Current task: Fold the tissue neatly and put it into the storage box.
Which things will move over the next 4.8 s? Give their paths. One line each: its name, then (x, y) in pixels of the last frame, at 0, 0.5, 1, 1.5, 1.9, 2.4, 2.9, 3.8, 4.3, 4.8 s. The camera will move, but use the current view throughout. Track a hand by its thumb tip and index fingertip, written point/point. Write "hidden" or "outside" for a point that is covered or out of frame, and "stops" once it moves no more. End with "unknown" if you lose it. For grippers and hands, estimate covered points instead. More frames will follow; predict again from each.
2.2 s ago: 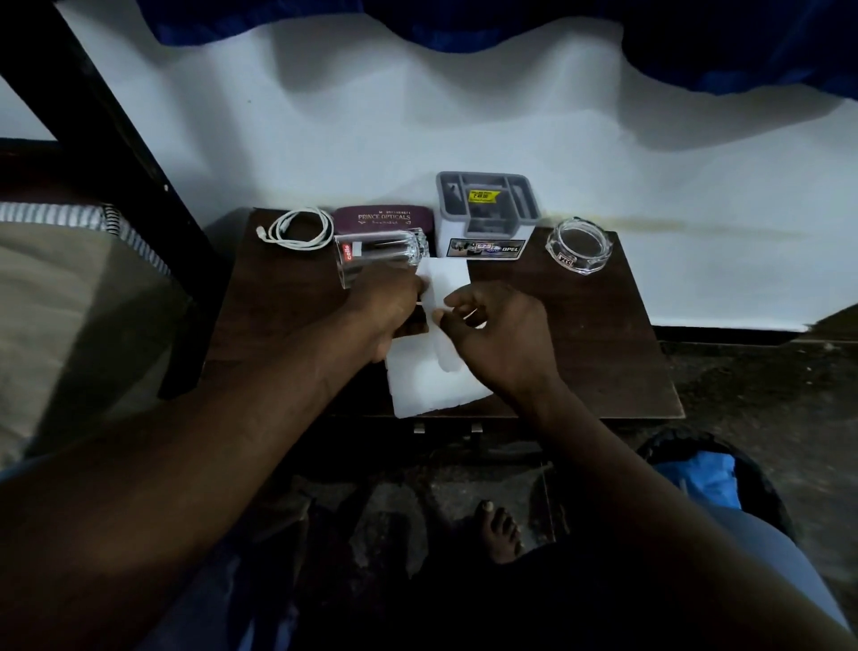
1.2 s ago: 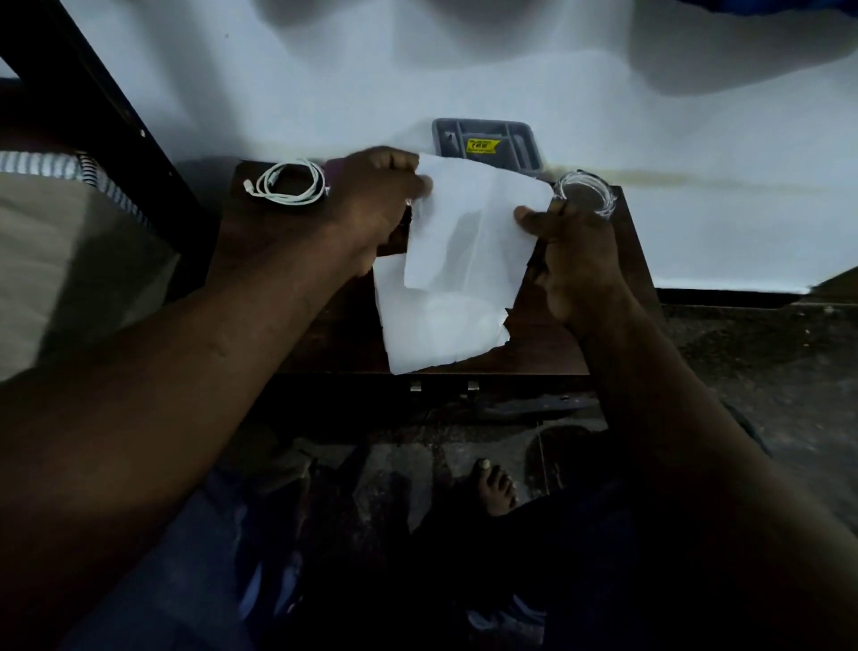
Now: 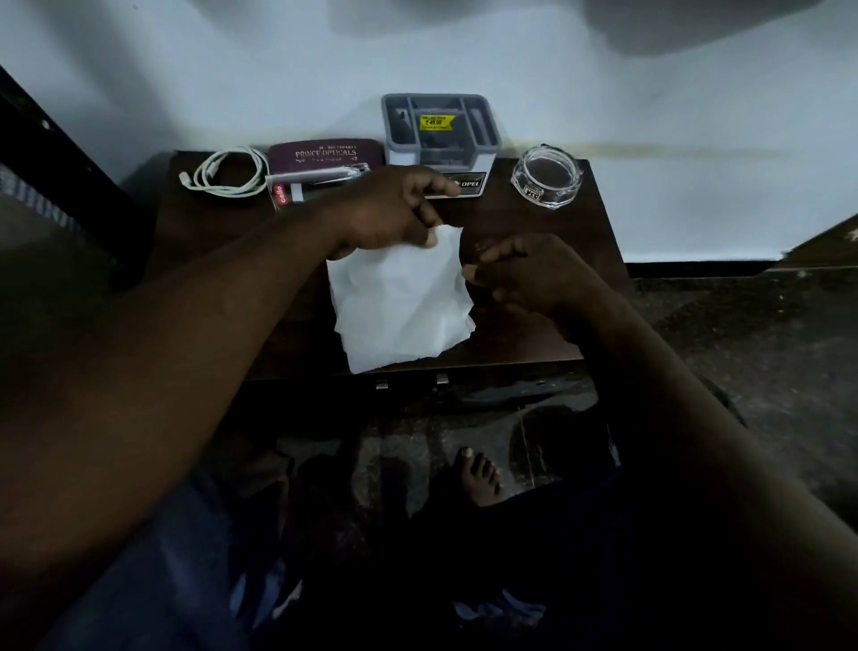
white tissue: (402, 293) (404, 297) (402, 306) (405, 304) (414, 305) (415, 299) (423, 231) (422, 233) (424, 230) (420, 268)
left hand: (428, 246)/(456, 195) (401, 241)/(417, 208) (394, 241)/(408, 212) (383, 306)/(346, 283) (392, 305)/(379, 293) (397, 284)/(391, 267) (403, 191)/(406, 190) (416, 209)/(404, 183) (414, 190)/(412, 197) (392, 187)/(401, 216)
right hand: (466, 272)/(485, 278) (432, 265)/(453, 267) (430, 279)/(462, 285) (426, 292)/(469, 273) (425, 291)/(462, 289) (432, 287)/(463, 284) (455, 199)/(430, 209) (435, 231)/(447, 204) (443, 227)/(450, 223) (438, 247)/(445, 261)

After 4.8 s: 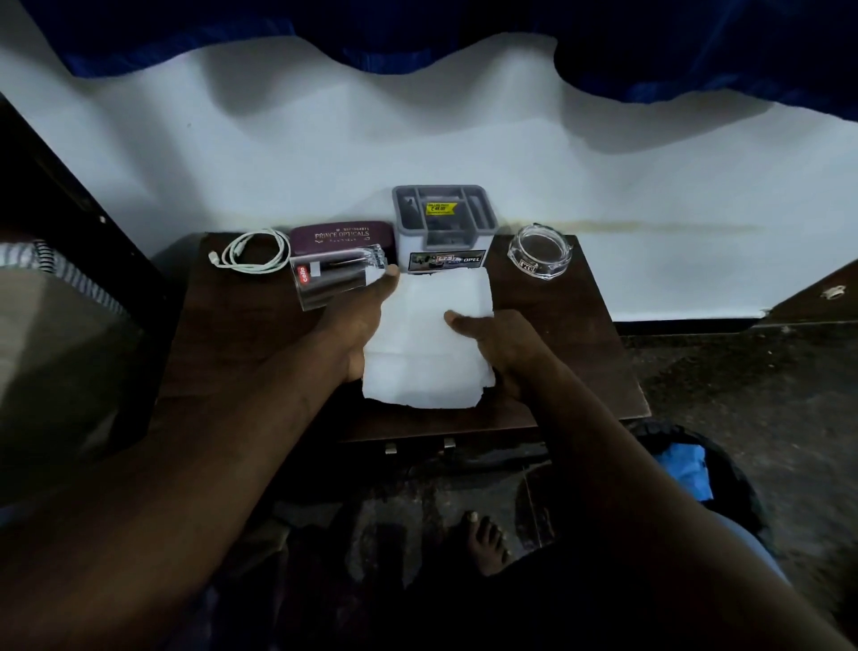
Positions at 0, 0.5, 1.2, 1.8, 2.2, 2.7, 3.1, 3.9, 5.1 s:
white tissue: (428, 338) (442, 350) (436, 327) (450, 296) (450, 284) (450, 284) (443, 289) (439, 286) (425, 250)
left hand: (403, 268)/(410, 291) (410, 321)/(410, 315) (414, 307)/(420, 307) (385, 282)/(386, 253) (393, 266)/(393, 258) (406, 246)/(400, 266) (405, 240)/(388, 256) (419, 254)/(412, 254) (420, 215)/(431, 229)
right hand: (444, 319)/(450, 330) (463, 347)/(467, 333) (467, 270)/(449, 277) (460, 279)/(466, 259) (465, 267)/(472, 245) (467, 264)/(466, 250) (455, 286)/(460, 257) (447, 298)/(450, 265) (439, 246)/(440, 242)

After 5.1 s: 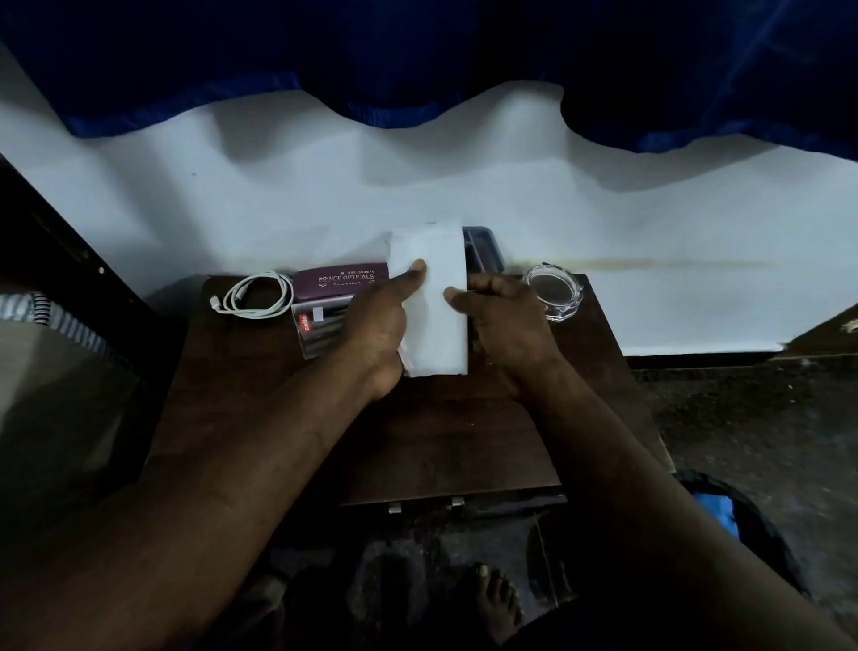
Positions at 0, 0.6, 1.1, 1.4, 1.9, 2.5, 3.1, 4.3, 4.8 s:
white tissue: (432, 299) (444, 313) (462, 263) (457, 196) (468, 180) (457, 183) (449, 183) (459, 207) (450, 206)
left hand: (426, 266)/(437, 278) (443, 305)/(446, 299) (446, 281)/(446, 274) (441, 212)/(433, 223) (448, 179)/(437, 191) (435, 222)/(421, 221) (435, 217)/(413, 222) (445, 204)/(427, 205) (436, 219)/(414, 211)
right hand: (446, 296)/(447, 291) (451, 321)/(467, 322) (475, 267)/(483, 257) (471, 218)/(484, 208) (470, 198)/(489, 204) (474, 221)/(484, 216) (456, 230)/(470, 225) (465, 222)/(482, 222) (465, 212)/(479, 213)

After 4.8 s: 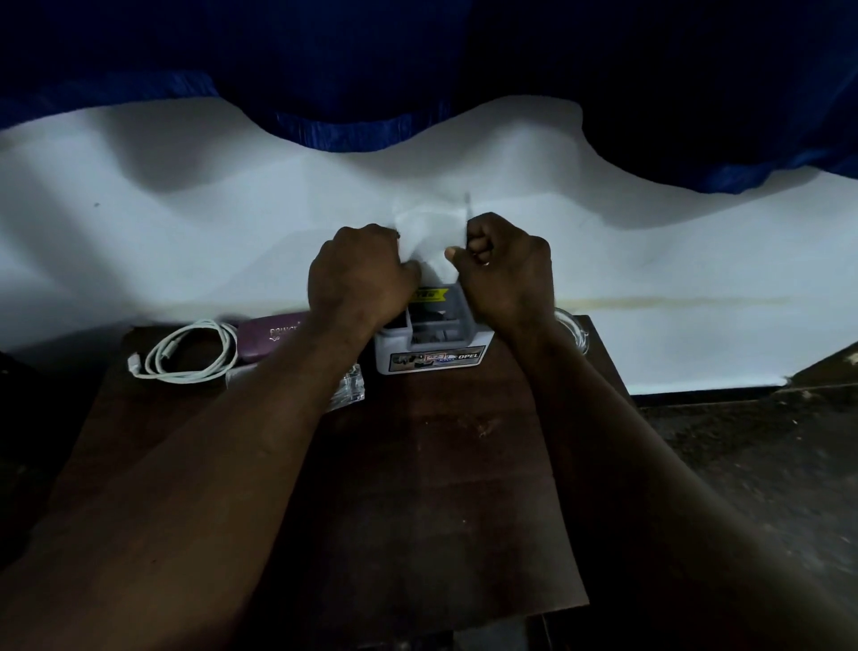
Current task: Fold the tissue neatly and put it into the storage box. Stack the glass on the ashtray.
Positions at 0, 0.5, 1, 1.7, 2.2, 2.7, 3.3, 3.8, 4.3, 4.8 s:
clear drinking glass: (303, 391) (303, 391) (303, 391) (303, 391) (303, 391) (350, 401) (504, 418) (531, 347) (525, 329) (565, 314)
round glass ashtray: (567, 334) (567, 334) (567, 334) (567, 334) (567, 334) (567, 334) (547, 337) (567, 341) (558, 339) (579, 357)
left hand: (414, 258)/(388, 248) (419, 241)/(391, 257) (420, 264)/(395, 266) (397, 270)/(374, 253) (295, 425)/(299, 362) (366, 443)/(334, 380) (533, 447)/(482, 396) (573, 377)/(509, 309) (558, 354)/(499, 296) (594, 348)/(545, 296)
right hand: (450, 250)/(466, 251) (447, 270)/(472, 268) (447, 258)/(463, 258) (470, 271)/(491, 250) (382, 435)/(399, 412) (514, 378)/(525, 368) (521, 349)/(555, 316) (596, 326)/(550, 324) (568, 336)/(559, 349) (603, 359)/(593, 317)

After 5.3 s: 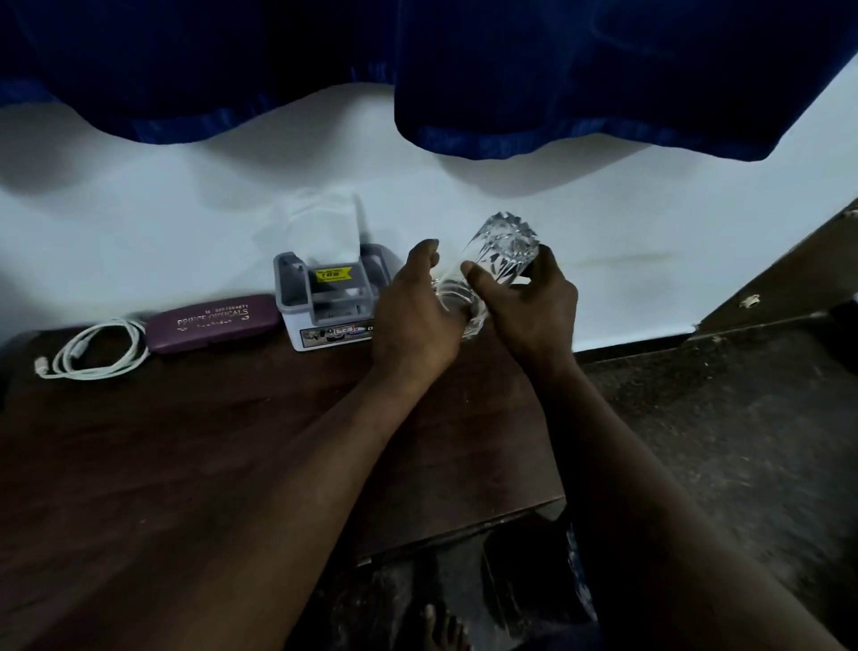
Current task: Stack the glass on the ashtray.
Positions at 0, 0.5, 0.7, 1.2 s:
clear drinking glass: (492, 262) (472, 277) (465, 278) (460, 279)
left hand: (465, 305)/(433, 240) (443, 318)/(424, 282) (444, 314)/(425, 286) (427, 338)/(427, 290)
right hand: (470, 262)/(503, 260) (448, 272)/(487, 269) (440, 279)/(483, 268) (441, 321)/(484, 274)

